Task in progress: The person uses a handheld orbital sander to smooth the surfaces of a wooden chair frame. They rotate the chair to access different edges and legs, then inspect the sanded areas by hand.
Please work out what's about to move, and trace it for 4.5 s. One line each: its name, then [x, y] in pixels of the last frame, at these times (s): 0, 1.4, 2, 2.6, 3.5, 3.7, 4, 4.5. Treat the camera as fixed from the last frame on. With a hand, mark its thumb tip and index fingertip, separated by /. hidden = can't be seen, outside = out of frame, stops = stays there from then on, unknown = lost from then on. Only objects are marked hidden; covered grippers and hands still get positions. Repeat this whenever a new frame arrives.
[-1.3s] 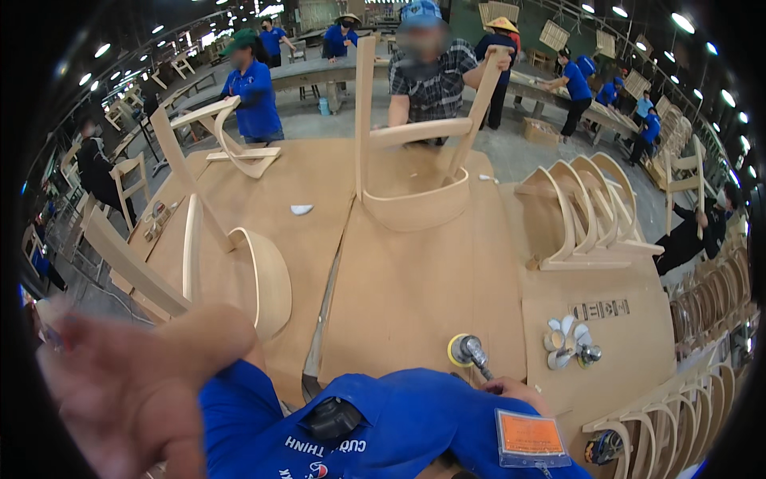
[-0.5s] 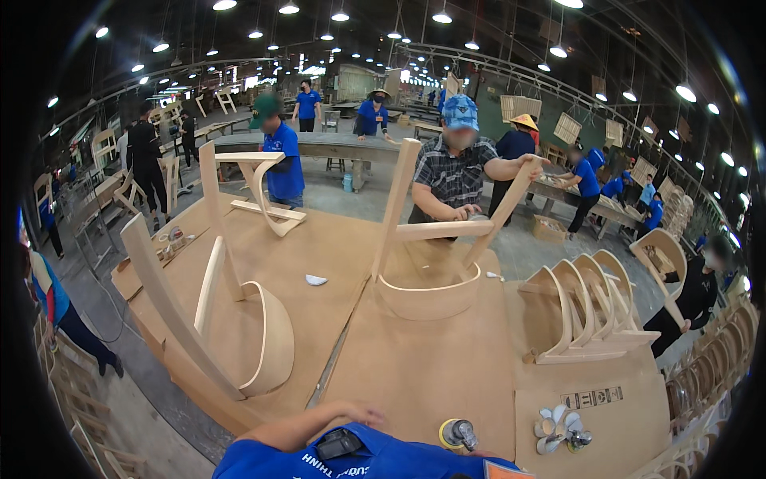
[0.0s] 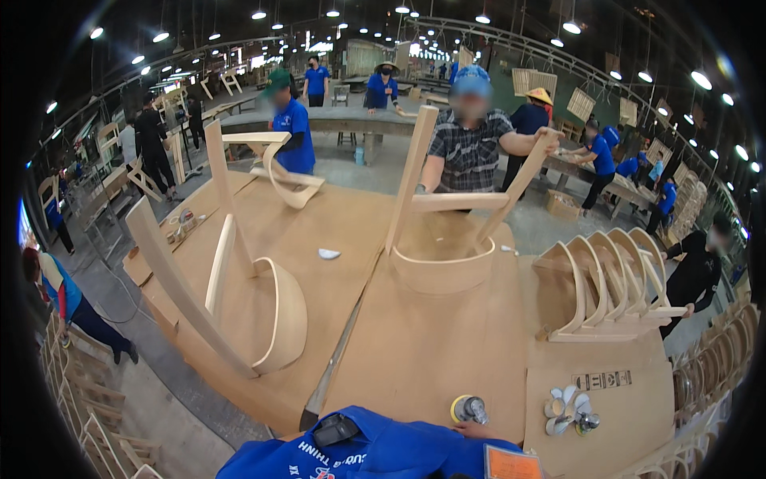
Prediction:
wooden chair frame with curved backrest: [457, 202] [457, 202] [457, 202] [457, 202] [456, 251] [461, 255] [469, 261] [497, 271]
left hand: [379, 420]/[378, 418] [441, 430]/[441, 438] [455, 419]/[475, 416] [478, 306]/[484, 289] [404, 157]/[393, 141] [361, 186]/[344, 166] [318, 221]/[299, 194] [339, 239]/[321, 203]

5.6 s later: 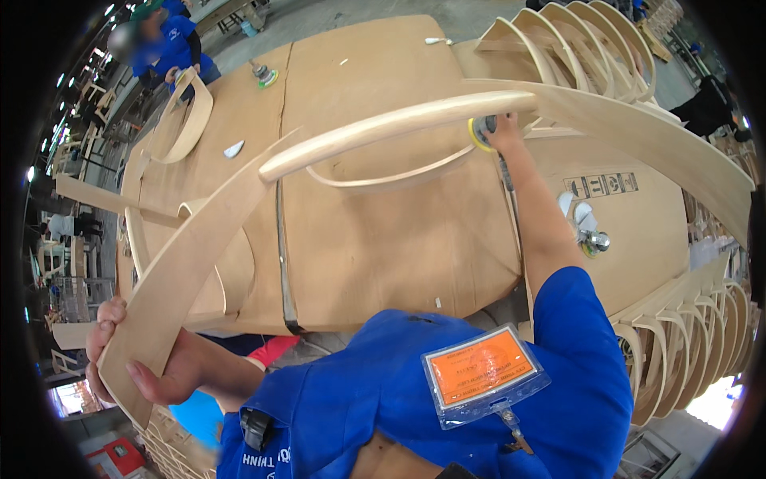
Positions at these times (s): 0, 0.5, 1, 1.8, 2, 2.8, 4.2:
wooden chair frame with curved backrest: [393, 123] [370, 141] [315, 167] [350, 147] [367, 143] [347, 156] [258, 173]
orbital sander with yellow pad: [485, 129] [432, 174] [349, 195] [379, 194] [422, 177] [453, 254] [441, 273]
left hand: [129, 362]/[92, 351] [132, 374]/[94, 360] [146, 379]/[106, 373] [137, 360]/[93, 350] [138, 360]/[94, 353] [156, 329]/[118, 341] [118, 298]/[98, 263]
right hand: [487, 133]/[496, 105] [441, 181]/[440, 149] [368, 197]/[345, 179] [396, 197]/[382, 171] [437, 179]/[431, 151] [461, 250]/[460, 225] [163, 259]/[150, 157]

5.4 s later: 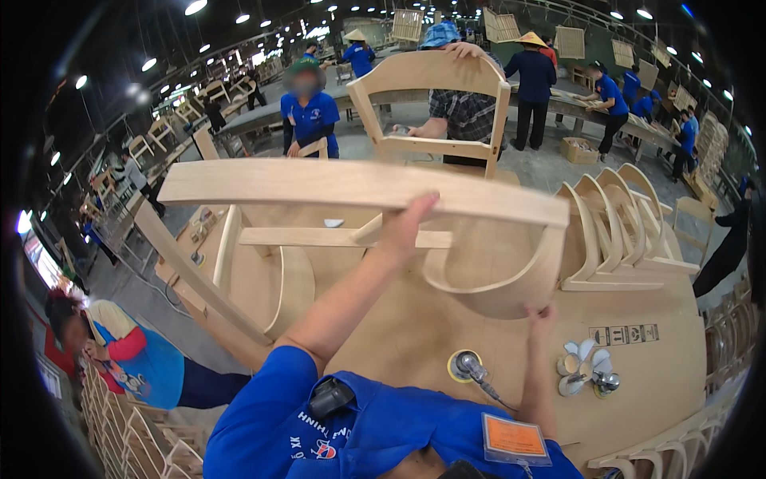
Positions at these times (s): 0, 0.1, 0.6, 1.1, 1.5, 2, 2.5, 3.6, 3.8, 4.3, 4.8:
wooden chair frame with curved backrest: [389, 222] [403, 210] [474, 242] [444, 227] [456, 236] [413, 238] [419, 230] [328, 315] [319, 315] [297, 335] [300, 352]
left hand: [432, 194]/[426, 184] [414, 167]/[420, 162] [354, 203]/[382, 183] [334, 217]/[369, 206] [352, 210]/[381, 216] [277, 206]/[314, 181] [273, 236]/[302, 214] [240, 303]/[264, 282] [244, 310]/[266, 293] [194, 344]/[230, 313] [198, 363]/[224, 334]
right hand: [526, 305]/[538, 297] [576, 294]/[586, 288] [717, 248]/[712, 233] [609, 171]/[626, 169] [551, 193]/[579, 168] [420, 202]/[451, 175] [491, 236]/[531, 194] [548, 353]/[562, 289] [543, 356]/[562, 297] [538, 407]/[547, 356] [511, 471]/[507, 415]

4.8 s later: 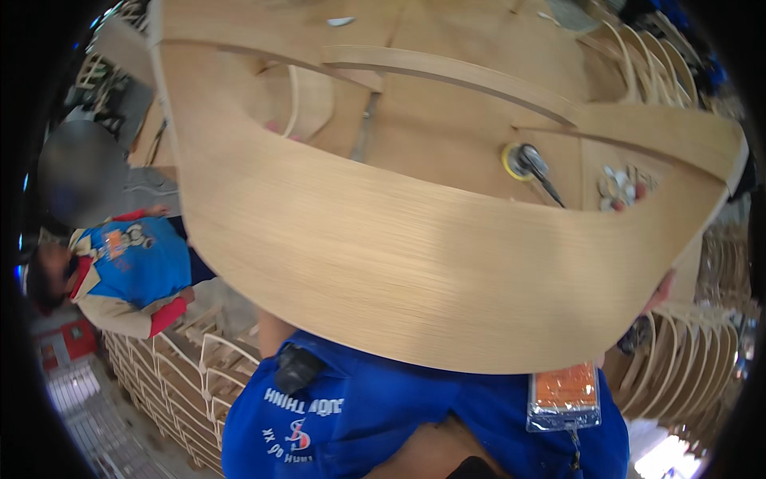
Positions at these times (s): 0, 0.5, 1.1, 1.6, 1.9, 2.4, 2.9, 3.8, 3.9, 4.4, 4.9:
wooden chair frame with curved backrest: [449, 74] [556, 129] [484, 64] [491, 54] [496, 54] [505, 54] [503, 52] [491, 47] [477, 46] [462, 43] [449, 41]
left hand: [212, 180]/[249, 121] [187, 187]/[198, 137] [291, 258]/[276, 213] outside outside [247, 451]/outside [240, 470]/outside [241, 477]/outside [240, 473]/outside outside outside
right hand: [668, 263]/[652, 198] [683, 250]/[692, 194] [693, 180]/[695, 139] [682, 148]/[681, 112] [675, 140]/[678, 108] [684, 144]/[684, 111] [686, 145]/[683, 109] [676, 134]/[675, 102] [679, 135]/[673, 106] [691, 142]/[689, 108] [684, 129]/[680, 100]

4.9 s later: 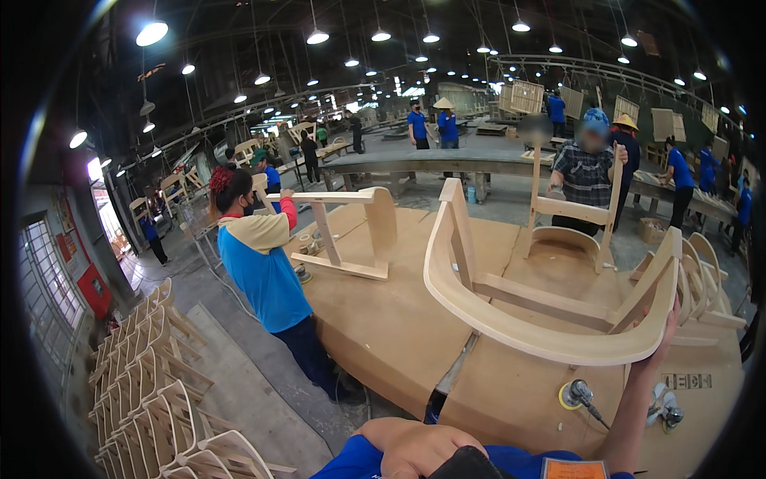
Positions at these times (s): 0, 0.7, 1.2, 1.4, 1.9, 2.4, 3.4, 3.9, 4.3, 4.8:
wooden chair frame with curved backrest: [541, 302] [544, 302] [543, 303] [546, 305] [551, 303] [552, 302] [549, 298] [551, 296] [551, 291] [605, 270]
left hand: outside outside outside outside outside outside outside [463, 477]/[460, 475] [517, 457]/[516, 455] [583, 328]/[561, 287]
right hand: [671, 311]/[672, 292] [673, 311]/[675, 293] [672, 311]/[674, 292] [672, 307]/[672, 292] [678, 301]/[677, 287] [677, 299]/[675, 287] [678, 298]/[678, 284] [680, 292]/[677, 278] [675, 283]/[676, 263] [667, 271]/[671, 241]

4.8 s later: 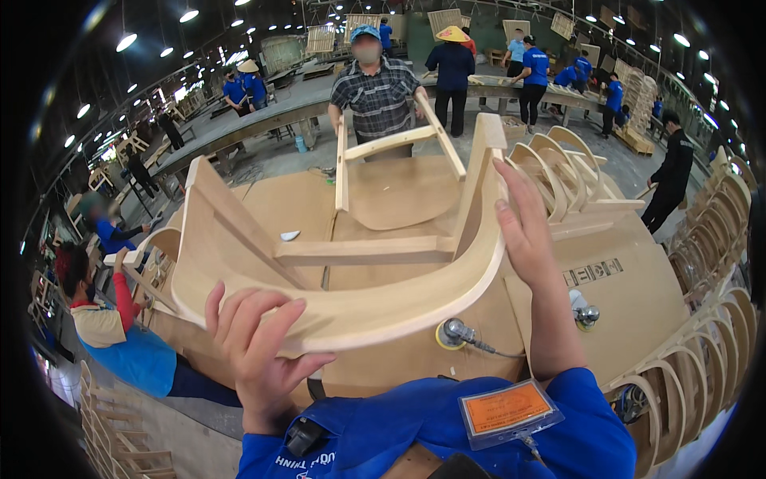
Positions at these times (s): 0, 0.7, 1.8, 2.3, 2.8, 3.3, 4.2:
wooden chair frame with curved backrest: [365, 253] [395, 204] [307, 190] [273, 196] [278, 198] [287, 201] [324, 253]
left hand: [344, 355]/[291, 307] [306, 311]/[261, 273] [121, 256]/[114, 240] [132, 186]/[133, 182] [118, 207]/[115, 201] [92, 296]/[83, 287] [233, 330]/[239, 333]
right hand: [501, 208]/[501, 162] [516, 185]/[535, 124] [363, 188]/[373, 161] [404, 226]/[410, 215] [316, 244]/[328, 224] [284, 211]/[289, 206] [300, 246]/[301, 230]

